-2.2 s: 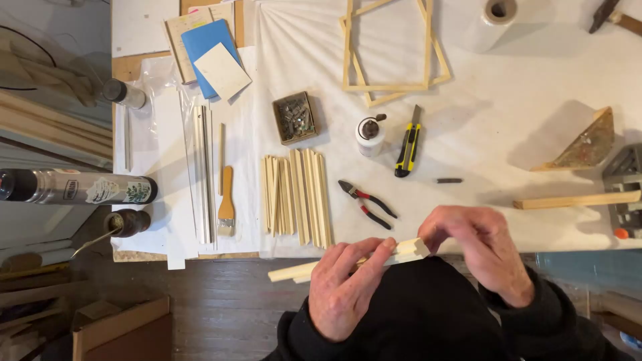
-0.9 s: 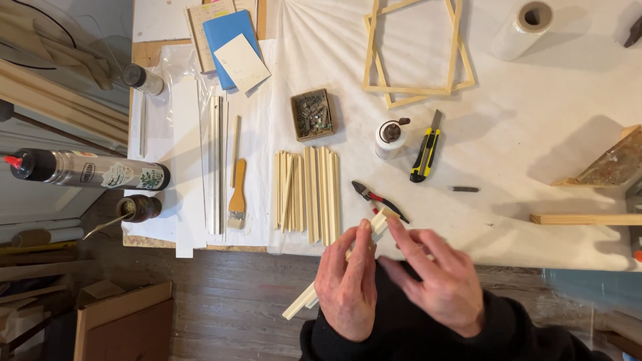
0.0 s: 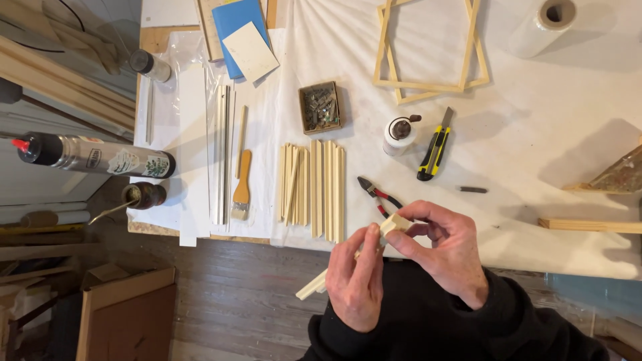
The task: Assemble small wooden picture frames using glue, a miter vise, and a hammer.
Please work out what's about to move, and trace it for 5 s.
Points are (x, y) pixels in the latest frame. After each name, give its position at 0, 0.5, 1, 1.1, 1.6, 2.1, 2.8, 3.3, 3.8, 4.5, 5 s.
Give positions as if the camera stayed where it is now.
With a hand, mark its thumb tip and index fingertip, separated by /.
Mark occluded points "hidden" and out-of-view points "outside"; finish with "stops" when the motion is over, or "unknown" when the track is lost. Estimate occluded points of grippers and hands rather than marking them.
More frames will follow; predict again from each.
long thin wooden frame strip: (351, 259) (353, 262) (357, 266) (358, 266) (352, 274) (353, 275) (353, 274) (335, 268) (301, 297) (325, 275) (335, 280)
short thin wooden frame strip: (361, 259) (363, 262) (369, 270) (371, 271) (367, 276) (367, 277) (367, 276) (346, 266) (310, 294) (337, 275) (349, 283)
white glue bottle: (399, 135) (399, 135) (399, 135) (399, 135) (399, 135) (399, 135) (399, 135) (399, 135) (369, 147) (585, 171) (543, 209)
left hand: (378, 248)/(372, 223) (379, 251)/(371, 227) (387, 266)/(389, 237) (393, 267)/(393, 238) (400, 261)/(396, 251) (401, 261)/(395, 254) (400, 263)/(394, 256) (369, 249)/(364, 235) (334, 272)/(326, 256) (368, 259)/(364, 243) (389, 271)/(387, 253)
right hand: (393, 235)/(395, 216) (392, 240)/(395, 224) (417, 261)/(405, 236) (419, 266)/(409, 239) (420, 266)/(422, 235) (411, 267)/(424, 243) (414, 268)/(420, 245) (438, 174)/(400, 188) (394, 138)/(362, 140) (592, 148)/(631, 86) (590, 207)/(555, 146)

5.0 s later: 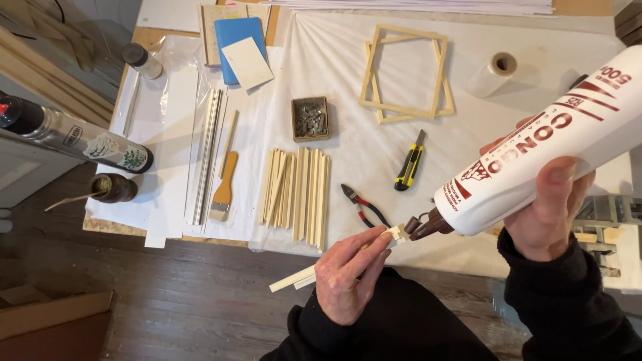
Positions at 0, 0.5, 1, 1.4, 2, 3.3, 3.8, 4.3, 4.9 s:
long thin wooden frame strip: (336, 260) (336, 262) (337, 258) (337, 258) (338, 257) (296, 270) (335, 256) (341, 258) (343, 257)
short thin wooden frame strip: (349, 262) (351, 264) (351, 260) (352, 260) (352, 259) (308, 270) (348, 260) (354, 262) (355, 263)
white glue bottle: (542, 145) (531, 149) (527, 145) (527, 144) (520, 138) (365, 116) stops
left hand: (385, 252)/(387, 232) (389, 253)/(392, 234) (389, 251)/(393, 232) (389, 252)/(394, 231) (388, 250)/(392, 231) (339, 256)/(337, 237) (379, 256)/(384, 235) (390, 257)/(397, 235) (389, 256)/(394, 234)
right hand: (557, 169)/(524, 139) (547, 171)/(539, 131) (538, 169)/(533, 143) (533, 163)/(541, 129) (525, 166)/(529, 138) (344, 153)/(341, 152) (430, 246)/(410, 234) (439, 254)/(422, 235) (448, 251)/(436, 229)

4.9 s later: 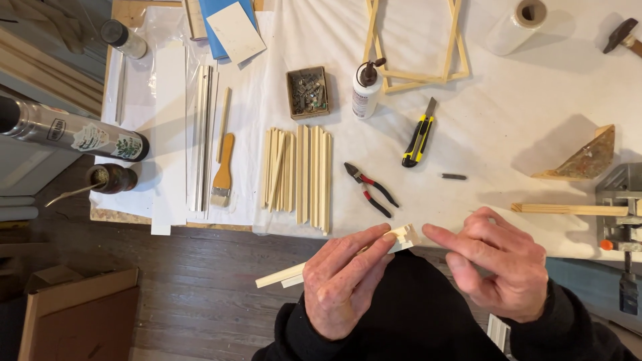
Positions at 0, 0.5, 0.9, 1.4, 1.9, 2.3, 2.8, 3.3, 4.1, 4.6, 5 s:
long thin wooden frame strip: (333, 258) (337, 259) (335, 257) (335, 258) (342, 259) (346, 260) (359, 245) (546, 241) outside (627, 134) (626, 139)
short thin wooden frame strip: (346, 264) (352, 265) (350, 262) (349, 263) (356, 266) (364, 268) (384, 257) (592, 263) outside (625, 194) (636, 192)
left hand: (385, 255)/(388, 232) (389, 260)/(392, 235) (387, 260)/(391, 236) (384, 259)/(390, 235) (386, 261)/(387, 236) (391, 266)/(391, 240) (414, 279)/(437, 254) (551, 322)/(586, 320) (595, 212)/(631, 191) (586, 209)/(579, 204) (571, 202)/(567, 198)
right hand: (451, 248)/(436, 225) (446, 236)/(425, 213) (449, 253)/(422, 232) (452, 256)/(425, 242) (470, 260)/(444, 227) (462, 268)/(427, 224) (522, 243)/(464, 215) (541, 249)/(523, 194) outside (621, 134)/(638, 106) (613, 141)/(635, 108)

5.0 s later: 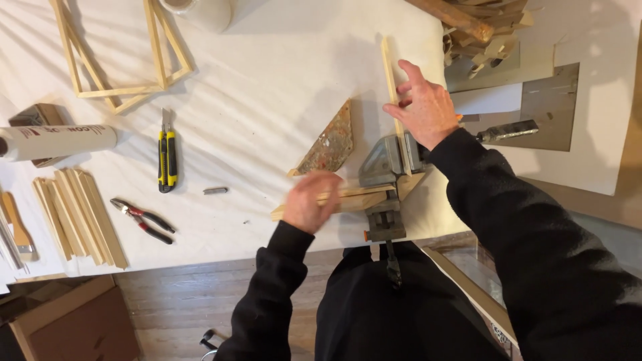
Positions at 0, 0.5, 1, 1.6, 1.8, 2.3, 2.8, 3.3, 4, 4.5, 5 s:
short thin wooden frame strip: (343, 194) (343, 194) (343, 194) (343, 194) (334, 203) (330, 200) (332, 201) (350, 194) (343, 196) stops
paint-stained triangular block: (330, 145) (344, 150) (377, 167) (378, 164) stops
thick wooden bar: (333, 206) (333, 206) (333, 206) (333, 206) (330, 211) (330, 210) (332, 212) (356, 204) (359, 203) stops
black vise screw handle: (393, 271) (393, 271) (393, 271) (393, 271) (393, 271) (393, 271) (393, 271) (393, 271) (383, 279) stops
left hand: (344, 192)/(345, 186) (319, 172)/(324, 161) (353, 188)/(353, 176) (347, 197)/(337, 173) (326, 226)/(327, 194) (317, 219)/(329, 197) (318, 221)/(323, 196) (346, 216)/(359, 206) (366, 215)/(365, 206) stops
right hand: (388, 108)/(402, 62) (391, 120)/(405, 78) (395, 120)/(406, 82) (404, 118)/(413, 80) (416, 139)/(428, 98) (386, 193)/(382, 145) (402, 199)/(412, 159) (392, 289)/(408, 267) (387, 285)/(382, 276) (389, 288)/(386, 280) (390, 280)/(375, 284)

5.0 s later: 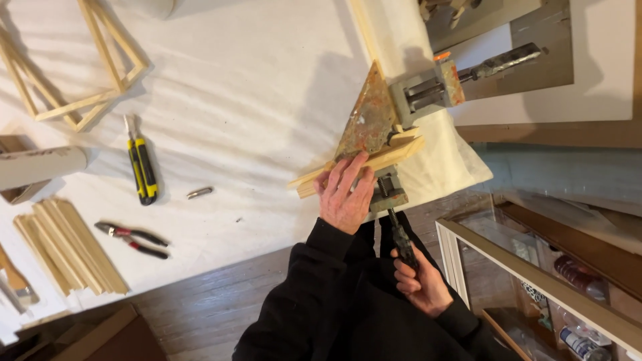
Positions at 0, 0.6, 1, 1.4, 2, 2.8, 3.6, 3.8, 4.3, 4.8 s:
left hand: (372, 181)/(370, 171) (372, 181)/(371, 172) (372, 181)/(370, 172) (375, 196)/(367, 184) outside/(389, 240) (448, 187)/(439, 161) (412, 166)/(410, 133) (413, 165)/(412, 134) (405, 162)/(410, 137) (402, 160)/(406, 135)
right hand: (411, 248)/(395, 254) (407, 256)/(401, 249) (420, 247)/(394, 252) (436, 253)/(418, 248) outside/(402, 261) (534, 143)/(543, 146) (379, 39)/(384, 16) (383, 47)/(389, 25) (382, 42)/(391, 23) (502, 75)/(503, 40)

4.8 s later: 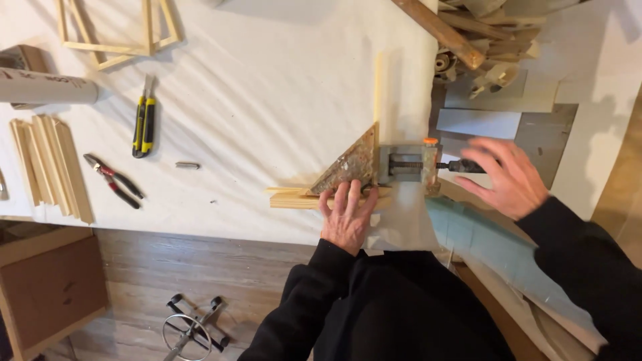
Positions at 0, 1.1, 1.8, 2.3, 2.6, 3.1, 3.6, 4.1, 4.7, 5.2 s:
thick wooden bar: (329, 202) (329, 202) (329, 202) (329, 202) (329, 202) (329, 202) (329, 202) (329, 202) (329, 202) (313, 204)
black vise screw handle: (471, 166) (474, 170) (475, 169) (478, 171) (475, 168) (473, 166) (470, 174) (451, 161) stops
left hand: (362, 206)/(372, 187) (361, 210)/(371, 191) (362, 208)/(372, 190) (364, 208)/(374, 189) (363, 205)/(373, 189) (362, 205)/(371, 189) (361, 207)/(370, 189) (333, 217)/(346, 203) (321, 216)/(335, 208) (262, 195)/(270, 187)
right hand: (461, 175)/(470, 149) (469, 176)/(468, 156) (475, 179)/(478, 158) (474, 181)/(478, 158) (470, 155)/(464, 165) (470, 161)/(466, 159) (454, 178)/(467, 171) (368, 272)/(350, 271) (330, 272)/(344, 274) (306, 222)/(354, 200)

